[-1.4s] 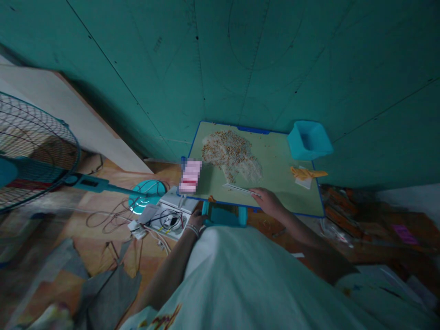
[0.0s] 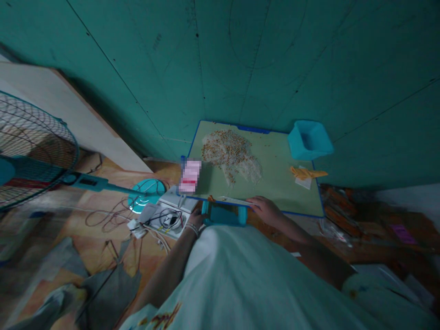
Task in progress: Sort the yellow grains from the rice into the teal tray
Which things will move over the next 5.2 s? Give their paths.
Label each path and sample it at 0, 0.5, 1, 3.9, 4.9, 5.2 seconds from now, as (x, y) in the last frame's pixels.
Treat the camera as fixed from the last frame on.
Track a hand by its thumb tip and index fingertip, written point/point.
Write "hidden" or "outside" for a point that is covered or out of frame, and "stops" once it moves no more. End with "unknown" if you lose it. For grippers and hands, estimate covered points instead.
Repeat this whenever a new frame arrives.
white slotted plastic scraper: (234, 201) (237, 200) (248, 193) (240, 193) (233, 199) (231, 203)
right hand: (251, 204)/(244, 202) (250, 205)/(244, 201) (259, 198)/(255, 196) (252, 196)/(246, 192) (248, 201)/(241, 198) (248, 207)/(241, 206)

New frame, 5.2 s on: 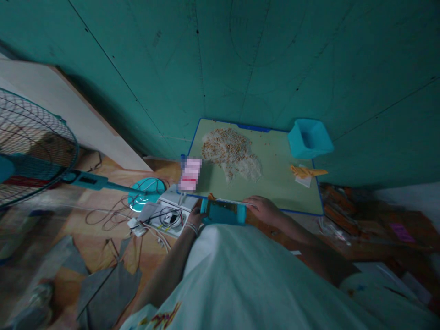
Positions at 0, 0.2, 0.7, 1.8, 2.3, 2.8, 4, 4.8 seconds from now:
white slotted plastic scraper: (231, 201) (232, 202) (248, 177) (238, 180) (234, 185) (231, 186) (229, 189) (231, 195)
right hand: (248, 205)/(241, 204) (249, 205)/(241, 203) (257, 182)/(252, 177) (249, 185)/(244, 180) (246, 187)/(241, 184) (243, 189)/(237, 186) (240, 193)/(234, 190) (242, 197)/(235, 195)

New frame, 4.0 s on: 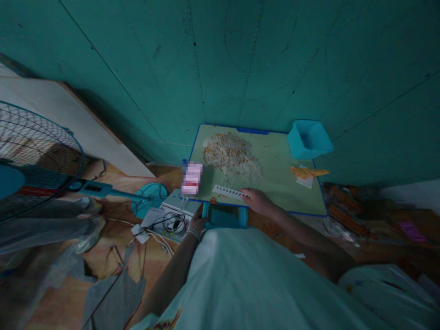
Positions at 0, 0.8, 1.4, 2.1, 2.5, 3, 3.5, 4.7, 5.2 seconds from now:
white slotted plastic scraper: (230, 192) (233, 198) (233, 204) (236, 193) (252, 185) (250, 183) (245, 182) (231, 203) (239, 188)
right hand: (242, 196)/(236, 194) (244, 200)/(237, 198) (246, 207)/(239, 204) (248, 197)/(243, 192) (263, 190)/(259, 188) (261, 186)/(257, 182) (255, 187)/(250, 182) (247, 204)/(240, 204) (249, 192)/(246, 190)

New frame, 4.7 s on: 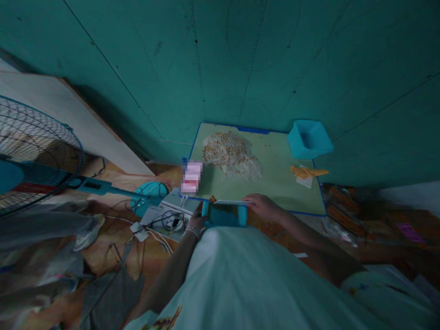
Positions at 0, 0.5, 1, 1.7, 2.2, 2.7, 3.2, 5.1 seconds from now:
white slotted plastic scraper: (230, 202) (239, 187) (251, 175) (239, 177) (240, 183) (239, 178) (236, 186) (237, 194)
right hand: (247, 203)/(240, 202) (248, 191)/(246, 189) (260, 180)/(258, 179) (250, 182)/(246, 177) (253, 186)/(247, 182) (251, 182)/(246, 180) (251, 187)/(244, 186) (247, 194)/(243, 192)

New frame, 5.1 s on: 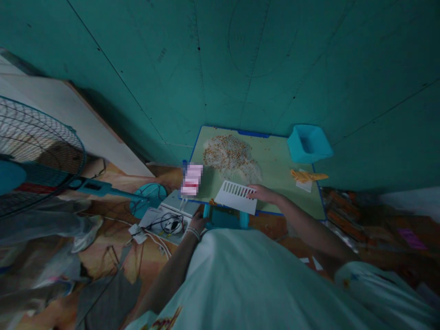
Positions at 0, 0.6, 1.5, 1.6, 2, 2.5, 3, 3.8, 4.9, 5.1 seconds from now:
white slotted plastic scraper: (236, 197) (243, 177) (238, 186) (238, 187) (231, 184) (231, 194) (235, 202) (227, 195) (243, 171) (242, 175)
right hand: (247, 198)/(243, 195) (253, 180)/(248, 178) (249, 187)/(243, 183) (248, 188)/(242, 184) (241, 186)/(236, 183) (243, 192)/(236, 191) (246, 201)/(239, 199) (238, 197)/(235, 195) (251, 176)/(248, 175) (251, 177)/(248, 177)

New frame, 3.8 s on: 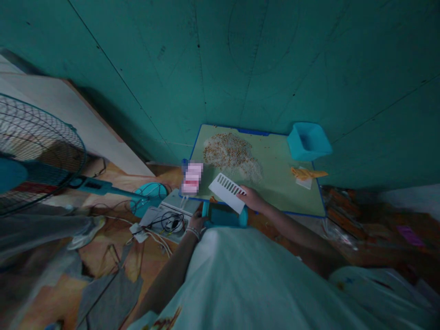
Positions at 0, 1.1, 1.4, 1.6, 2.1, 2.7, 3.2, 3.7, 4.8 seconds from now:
white slotted plastic scraper: (228, 192) (243, 169) (243, 173) (239, 177) (240, 175) (237, 179) (234, 180) (233, 187) (237, 198)
right hand: (238, 194)/(235, 193) (251, 173)/(248, 173) (251, 175)/(248, 175) (248, 178)/(245, 178) (249, 177)/(245, 177) (247, 181)/(243, 181) (244, 182)/(241, 181) (244, 188)/(240, 187) (248, 197)/(245, 196)

